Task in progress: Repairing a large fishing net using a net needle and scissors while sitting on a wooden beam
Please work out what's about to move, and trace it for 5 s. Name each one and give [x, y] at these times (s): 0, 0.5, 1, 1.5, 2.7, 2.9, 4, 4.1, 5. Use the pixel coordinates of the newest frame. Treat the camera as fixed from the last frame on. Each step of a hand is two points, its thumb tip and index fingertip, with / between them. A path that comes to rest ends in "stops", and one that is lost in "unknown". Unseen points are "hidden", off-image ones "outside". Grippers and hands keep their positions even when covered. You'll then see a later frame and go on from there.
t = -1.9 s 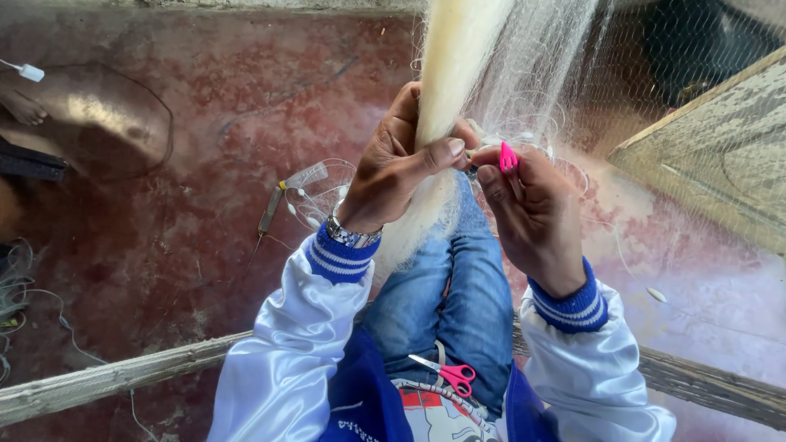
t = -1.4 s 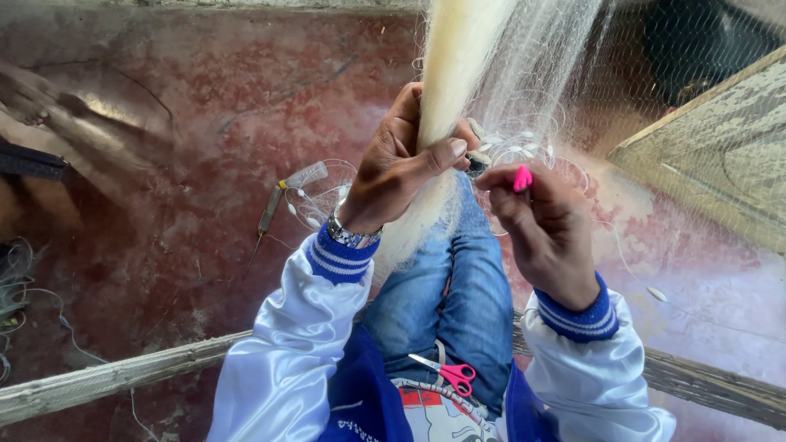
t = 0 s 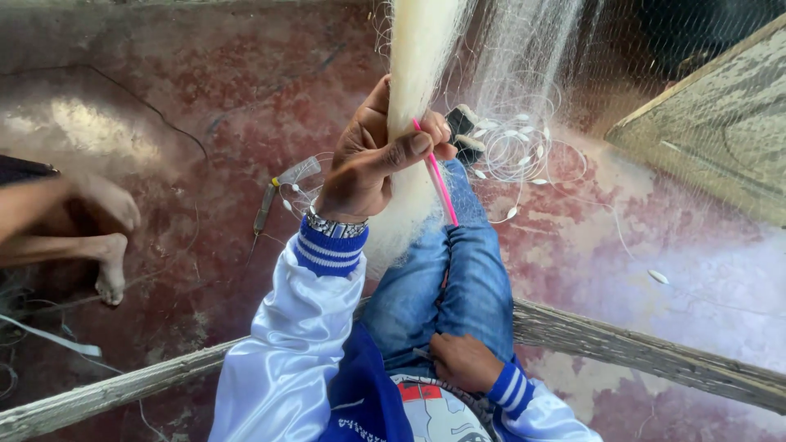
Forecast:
white nylon fishing net: [410, 108] [409, 116] [414, 115] [413, 116] [323, 141] [332, 145] [323, 118] [331, 127] [348, 127]
pink net needle: [436, 174] [432, 188] [436, 192] [435, 190] hidden hidden hidden hidden hidden
pink-handled scissors: [430, 356] [542, 193] [494, 160] [487, 157] [458, 334] [455, 361] [487, 313] [482, 299] [350, 296]
left hand: [427, 137]/[426, 110] [425, 157]/[433, 107] [434, 161]/[438, 111] [432, 161]/[432, 121] [281, 56]/[262, 49] [296, 54]/[273, 56] [335, 129]/[334, 130] [350, 143]/[349, 135] [374, 192]/[366, 173]
right hand: [439, 363]/[438, 354] [524, 180]/[516, 172] [477, 150]/[475, 148] [473, 150]/[470, 146] [464, 345]/[468, 339] [462, 373]/[466, 367] [480, 303]/[477, 301] [471, 279]/[463, 275] [346, 298]/[331, 266]

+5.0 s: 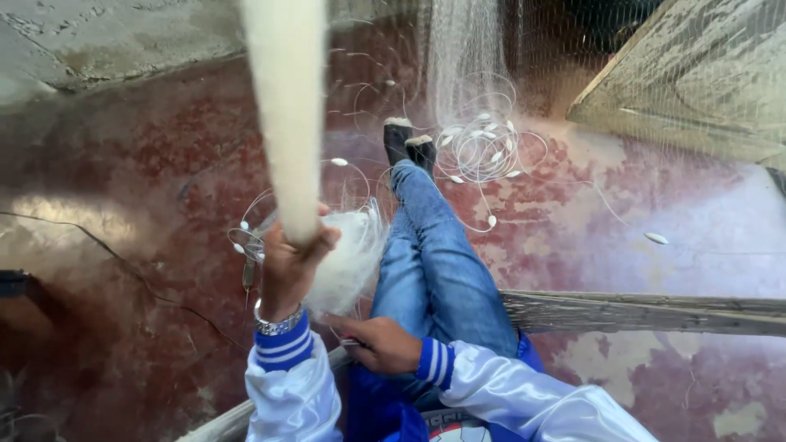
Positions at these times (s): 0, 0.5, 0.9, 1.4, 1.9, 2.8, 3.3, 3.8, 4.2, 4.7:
white nylon fishing net: [295, 172] [228, 192] [198, 207] [246, 178] [251, 178] [231, 297] [225, 180] [223, 213] [269, 201] [257, 206]
pink-handled scissors: [352, 343] [477, 243] [403, 304] [433, 322] [379, 355] [490, 235] [366, 396] [404, 337] [406, 262] [462, 341]
left hand: [338, 230]/[327, 213] [285, 270]/[291, 265] [237, 245]/[255, 274] [274, 221]/[290, 213] [306, 258]/[299, 228] [288, 327]/[275, 311] [286, 247]/[292, 245] [282, 276]/[278, 270] [298, 267]/[307, 268] [279, 253]/[295, 274]
right hand: [346, 346]/[322, 317] [464, 243]/[465, 215] [395, 311]/[387, 283] [422, 323]/[420, 285] [391, 369]/[355, 326] [479, 222]/[464, 212] [369, 403]/[337, 367] [391, 345]/[368, 322] [398, 269]/[387, 252] [457, 348]/[449, 329]

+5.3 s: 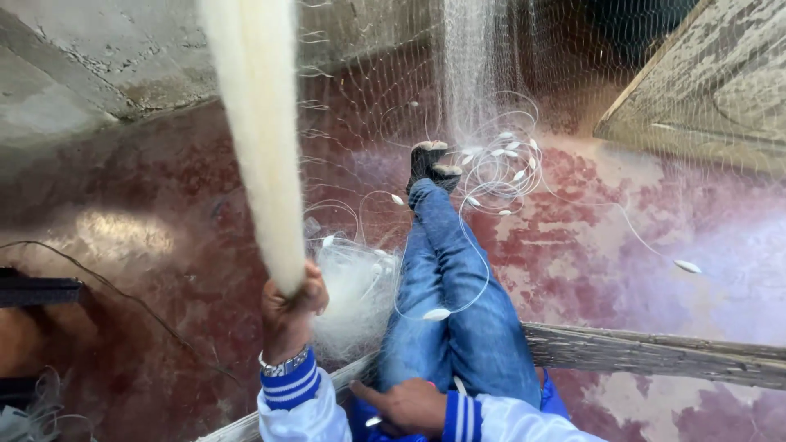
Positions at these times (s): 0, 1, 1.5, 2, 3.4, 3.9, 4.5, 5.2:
white nylon fishing net: [275, 209] [239, 220] [268, 211] [248, 214] [178, 263] [257, 222] [250, 209] [236, 220]
pink-handled scissors: [376, 420] [365, 405] [359, 396] [379, 389] [420, 284] [342, 385] [353, 380] [385, 248]
left hand: [311, 286]/[317, 273] [267, 288]/[281, 283] [295, 262]/[307, 260] [264, 278]/[285, 263] [223, 292]/[209, 286] [293, 263]/[305, 258] [276, 266]/[287, 258] [263, 278]/[278, 276]
right hand: [380, 418]/[353, 383] [384, 290]/[382, 250] [358, 400]/[339, 364] [377, 392]/[356, 360] [402, 256]/[399, 241] [337, 392]/[315, 349] [347, 389]/[321, 350] [372, 251]/[369, 213]

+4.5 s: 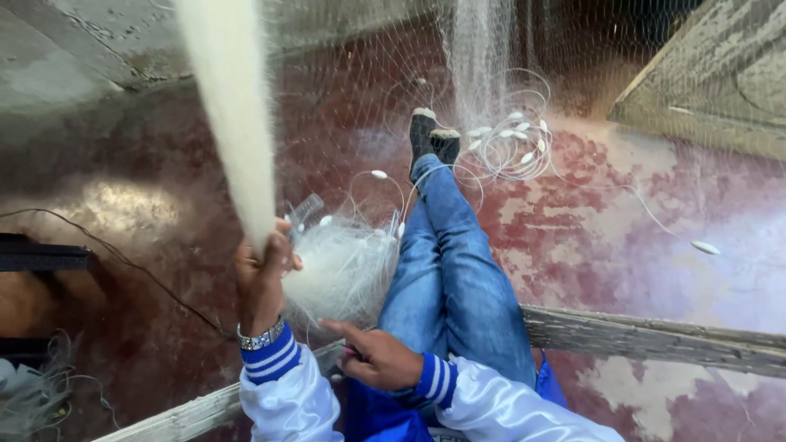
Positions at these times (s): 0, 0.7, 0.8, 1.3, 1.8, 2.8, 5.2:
white nylon fishing net: [250, 178] [236, 189] [235, 189] [247, 183] [274, 183] [288, 211] hidden
pink-handled scissors: [351, 351] [387, 224] [380, 244] [464, 292] [511, 283] [526, 301] [447, 318]
left hand: [276, 236]/[287, 229] [262, 248]/[278, 247] [262, 248]/[277, 247] [267, 230]/[280, 228] [295, 228]/[305, 225] [313, 251]/[317, 248] unknown
right hand: [345, 360]/[321, 321] [374, 226]/[372, 188] [364, 248]/[356, 224] [454, 272]/[452, 269] [534, 254]/[527, 251] [525, 261]/[529, 265] [440, 293]/[428, 289]

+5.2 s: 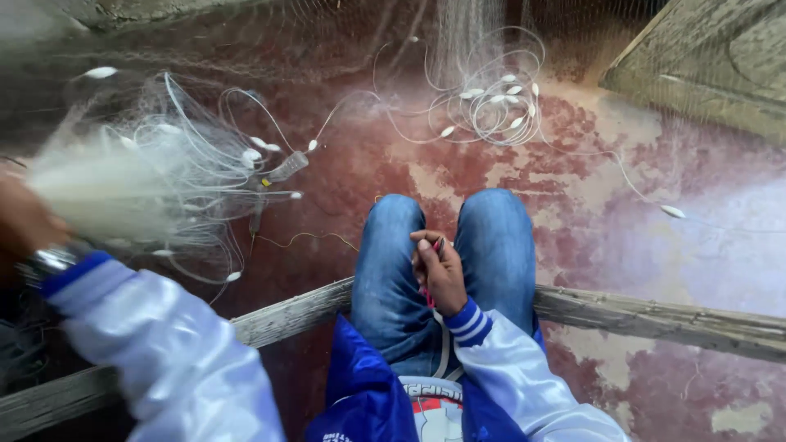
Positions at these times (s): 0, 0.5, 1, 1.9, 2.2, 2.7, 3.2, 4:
white nylon fishing net: hidden [182, 174] [220, 151] [182, 175] [250, 153] [212, 176] [240, 164] [253, 175]
pink-handled scissors: [431, 268] [403, 221] [310, 338] [316, 280] [332, 348] [419, 276] [376, 258] [361, 245]
right hand: [425, 243]/[413, 239] [386, 195]/[385, 174] [307, 340]/[284, 313] [311, 286]/[289, 253] [318, 348]/[298, 309] [412, 247]/[405, 214] [349, 264]/[332, 244] [340, 246]/[327, 213]

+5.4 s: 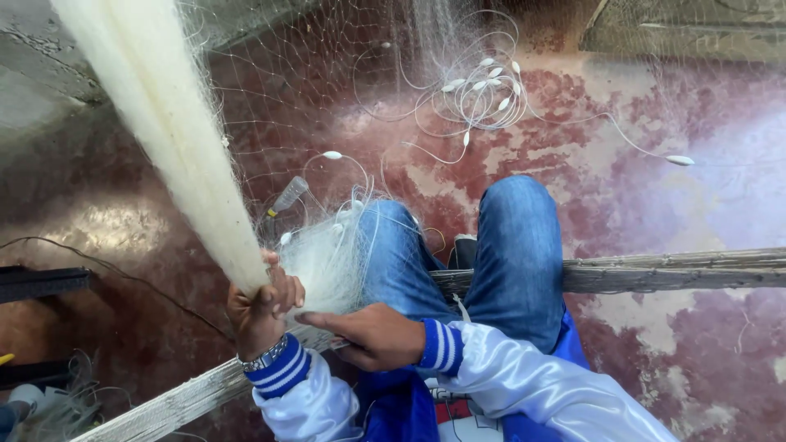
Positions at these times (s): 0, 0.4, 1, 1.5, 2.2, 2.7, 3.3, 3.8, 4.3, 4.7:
white nylon fishing net: [219, 215] [222, 219] [228, 200] [210, 219] [216, 210] [222, 216] [215, 213] [226, 216] [237, 223] [230, 206]
pink-handled scissors: [344, 344] [367, 233] [345, 360] [421, 270] [347, 329] [355, 323] [348, 318] [348, 326] [361, 270] [346, 344]
left hand: [268, 291]/[277, 261] [274, 309]/[287, 303] [271, 268]/[283, 269] [264, 294]/[271, 270] [258, 262]/[272, 260] [272, 286]/[281, 262] [259, 272]/[267, 265] [260, 275]/[276, 255] [293, 300]/[294, 280] [267, 253]/[282, 253]
right hand: [340, 346]/[306, 316] [349, 239]/[342, 197] [346, 365]/[308, 341] [397, 254]/[385, 242] [341, 334]/[310, 310] [352, 325]/[318, 302] [335, 324]/[308, 288] [337, 332]/[304, 296] [349, 274]/[330, 243] [347, 351]/[311, 323]

